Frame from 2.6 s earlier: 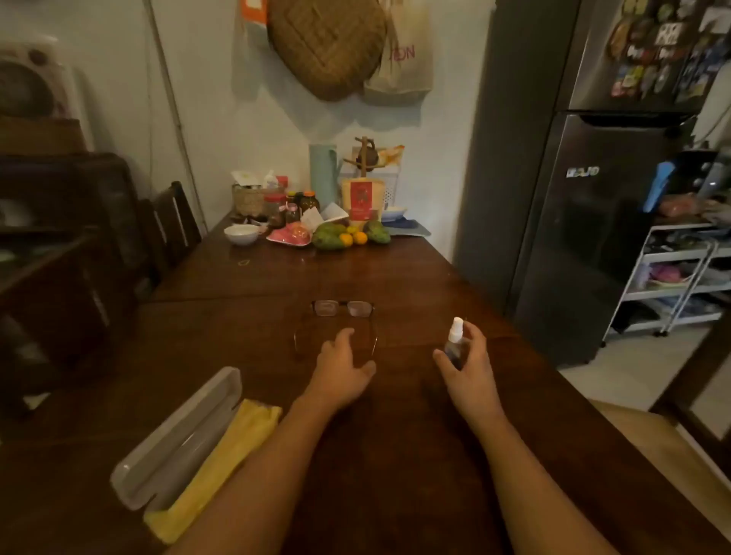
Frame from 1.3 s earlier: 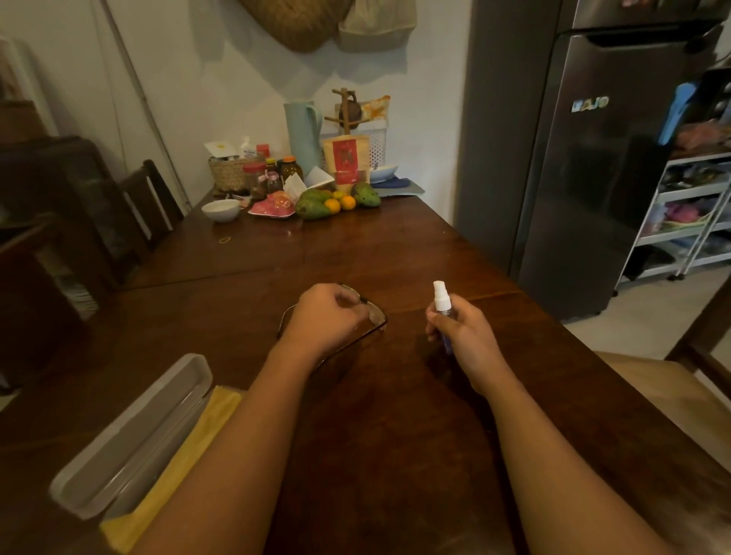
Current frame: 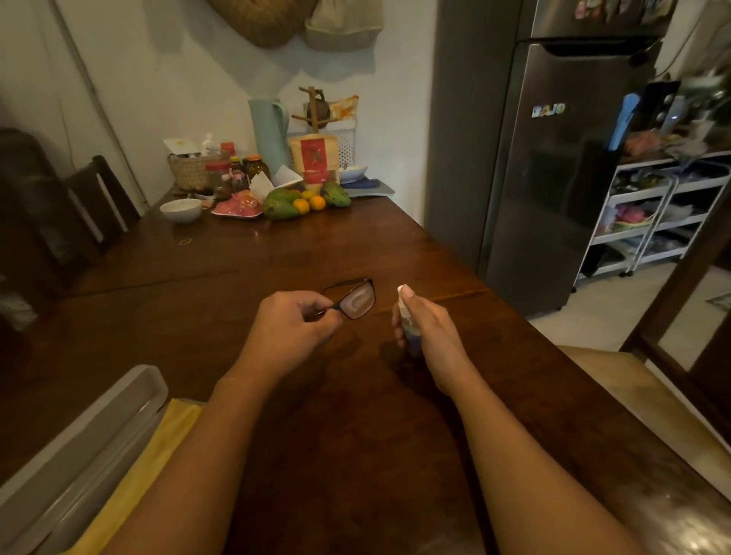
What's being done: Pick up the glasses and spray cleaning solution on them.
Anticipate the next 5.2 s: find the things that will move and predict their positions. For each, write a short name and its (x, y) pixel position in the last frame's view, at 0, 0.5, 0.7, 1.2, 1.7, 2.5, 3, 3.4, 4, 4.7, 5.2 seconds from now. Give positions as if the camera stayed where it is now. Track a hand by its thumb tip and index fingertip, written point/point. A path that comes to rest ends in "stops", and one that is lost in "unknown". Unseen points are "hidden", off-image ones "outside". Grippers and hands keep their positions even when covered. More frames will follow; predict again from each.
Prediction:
dark-framed eyeglasses: (340, 304) (340, 308) (339, 306) (338, 304) (357, 307) (361, 307) (352, 311) (347, 309) (329, 351) (333, 364) (313, 294)
small spray bottle with white nozzle: (410, 323) (404, 341) (409, 343) (408, 342) (407, 328) (413, 325) (369, 333) (387, 337) (404, 343) (411, 342) (411, 342)
left hand: (336, 312)/(342, 321) (340, 315)/(346, 323) (339, 313)/(344, 322) (339, 310)/(346, 317) (357, 315)/(363, 322) (361, 311)/(368, 323) (353, 303)/(357, 313) (347, 309)/(354, 316) (332, 329)/(336, 332) (362, 330)/(363, 335) (320, 315)/(323, 295)
right hand: (402, 285)/(390, 325) (388, 292)/(385, 338) (394, 295)/(391, 342) (401, 294)/(387, 342) (397, 293)/(397, 339) (406, 294)/(403, 333) (363, 309)/(374, 350) (375, 304)/(380, 345) (389, 300)/(387, 345) (395, 297)/(394, 343) (394, 296)/(394, 343)

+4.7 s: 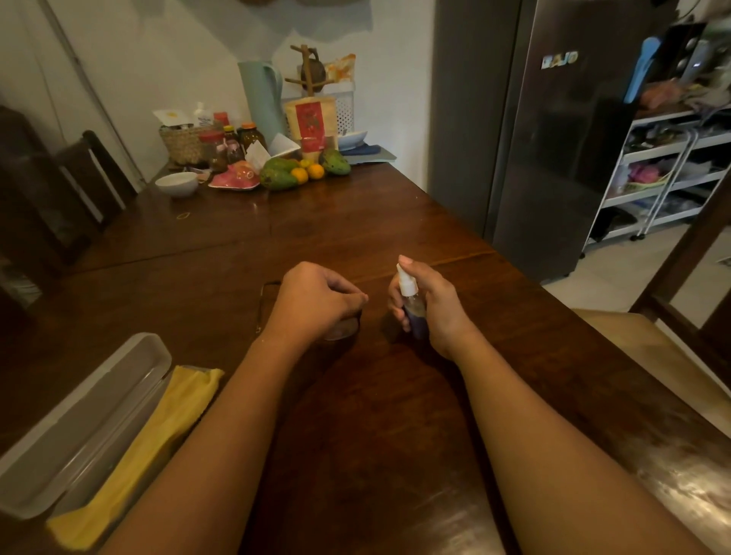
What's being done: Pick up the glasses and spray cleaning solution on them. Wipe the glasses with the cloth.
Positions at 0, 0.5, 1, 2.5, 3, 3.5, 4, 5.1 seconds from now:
dark-framed eyeglasses: (335, 327) (312, 258) (341, 262) (384, 261) (387, 261) (337, 241) (200, 223) (8, 361)
small spray bottle with white nozzle: (413, 303) (413, 303) (403, 295) (398, 290) (395, 290) (408, 283) (407, 285) (388, 294)
yellow cleaning cloth: (148, 449) (148, 449) (148, 449) (148, 449) (148, 449) (148, 449) (148, 449) (178, 409)
left hand: (364, 293)/(365, 298) (320, 280)/(322, 260) (292, 265)/(320, 245) (311, 280)/(338, 254) (318, 280)/(344, 259) (266, 269)/(285, 241) (124, 249)/(127, 224) outside
right hand: (396, 258)/(396, 305) (395, 257)/(396, 305) (389, 251)/(392, 303) (390, 260)/(394, 304) (385, 263)/(390, 302) (386, 276)/(385, 288) (382, 301)/(384, 272) (182, 395)/(207, 384)

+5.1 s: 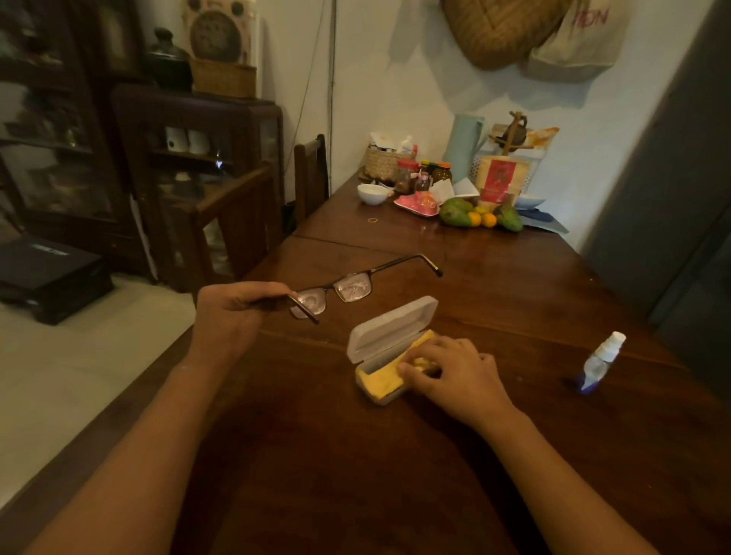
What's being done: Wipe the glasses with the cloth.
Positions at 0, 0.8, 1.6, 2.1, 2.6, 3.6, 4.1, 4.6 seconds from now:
dark-framed eyeglasses: (330, 291) (348, 313) (355, 322) (367, 315) (371, 309) (373, 304) (372, 299) (367, 302)
yellow cleaning cloth: (394, 372) (478, 339) (346, 405) (333, 338) (333, 335) (356, 319) (360, 317) (368, 335)
left hand: (285, 303)/(286, 286) (298, 324)/(307, 304) (297, 327)/(312, 309) (295, 326)/(312, 309) (299, 321)/(315, 301) (312, 316)/(327, 299) (329, 321)/(335, 311) (328, 322)/(330, 309)
right hand: (399, 363)/(403, 362) (504, 310)/(511, 296) (350, 384)/(338, 366) (331, 350)/(332, 326) (344, 354)/(331, 319) (361, 344)/(353, 320) (357, 341)/(351, 311) (374, 337)/(374, 304)

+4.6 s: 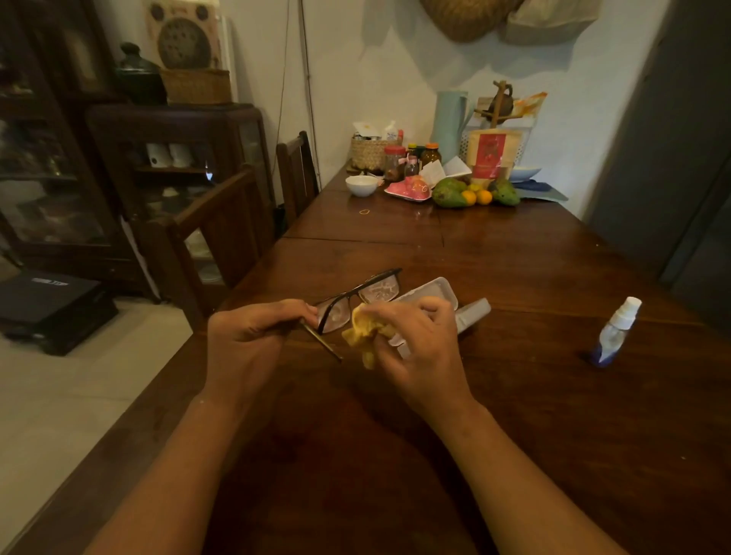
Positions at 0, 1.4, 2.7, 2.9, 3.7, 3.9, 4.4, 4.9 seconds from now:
dark-framed eyeglasses: (356, 298) (339, 309) (325, 327) (320, 330) (329, 319) (324, 319) (319, 311) (318, 307)
yellow cleaning cloth: (367, 332) (412, 286) (344, 366) (343, 365) (340, 337) stops
left hand: (317, 324)/(318, 310) (312, 335)/(317, 317) (324, 332)/(317, 331) (313, 337)/(315, 334) (332, 327)/(329, 339) (330, 322)/(327, 334) (328, 311)/(324, 323) (325, 308)/(323, 317)
right hand: (372, 333)/(367, 298) (424, 280)/(416, 247) (347, 354)/(333, 328) (347, 348)/(341, 330) (348, 338)/(342, 312) (361, 337)/(350, 308) (356, 340)/(345, 279) (357, 338)/(346, 282)

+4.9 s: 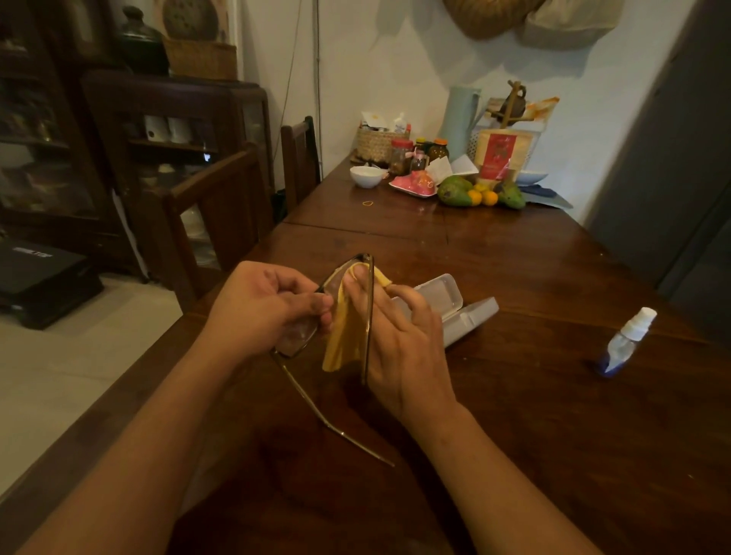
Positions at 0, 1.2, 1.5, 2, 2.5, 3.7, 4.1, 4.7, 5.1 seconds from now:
dark-framed eyeglasses: (323, 295) (322, 297) (323, 297) (323, 303) (319, 300) (323, 315) (318, 312) (318, 291) (318, 294)
yellow cleaning cloth: (344, 324) (335, 349) (343, 343) (333, 349) (337, 346) (349, 331) (348, 341) (295, 379) (288, 386)
left hand: (330, 297)/(327, 306) (325, 300)/(319, 309) (325, 299)/(320, 309) (326, 305)/(319, 312) (324, 302)/(318, 310) (328, 306)/(332, 323) (317, 305)/(324, 317) (314, 286)/(321, 298) (312, 288)/(320, 299)
right hand: (360, 331)/(354, 270) (361, 333)/(343, 295) (373, 326)/(355, 288) (366, 333)/(351, 308) (371, 334)/(354, 292) (370, 320)/(359, 283) (359, 332)/(354, 300) (309, 373)/(286, 339) (310, 369)/(290, 328)

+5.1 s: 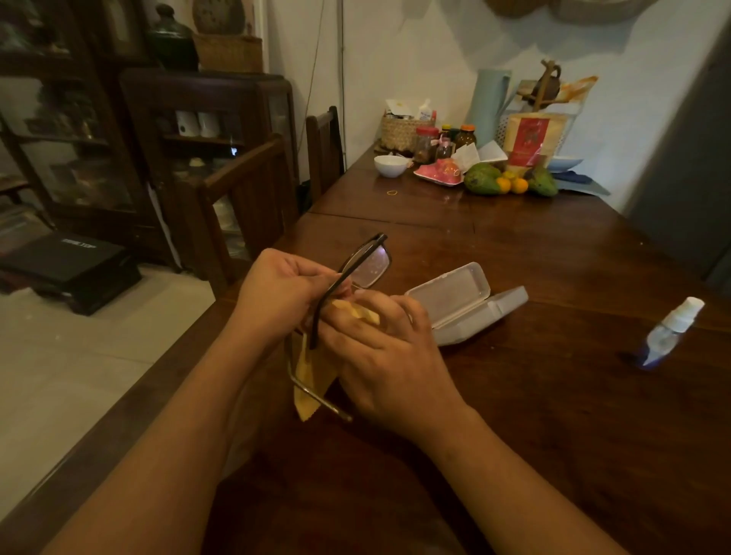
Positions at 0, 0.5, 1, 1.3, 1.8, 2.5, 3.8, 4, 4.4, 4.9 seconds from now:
dark-framed eyeglasses: (345, 280) (345, 282) (344, 281) (346, 284) (345, 280) (344, 275) (329, 300) (342, 301) (345, 302) (335, 288)
yellow cleaning cloth: (316, 368) (314, 371) (314, 373) (316, 370) (298, 374) (325, 362) (368, 352) (355, 358) (330, 371) (307, 358)
left hand: (340, 274)/(348, 285) (336, 273)/(348, 286) (336, 271)/(347, 288) (339, 274)/(348, 292) (341, 275)/(349, 287) (341, 283)/(352, 287) (337, 300)/(332, 309) (344, 303)/(344, 310) (348, 294)/(347, 303) (341, 276)/(340, 290)
right hand: (337, 352)/(318, 313) (335, 358)/(315, 328) (345, 346)/(328, 310) (349, 345)/(334, 308) (323, 361)/(309, 320) (355, 340)/(337, 307) (388, 314)/(371, 298) (369, 322)/(354, 309) (336, 343)/(317, 307) (335, 375)/(297, 314)

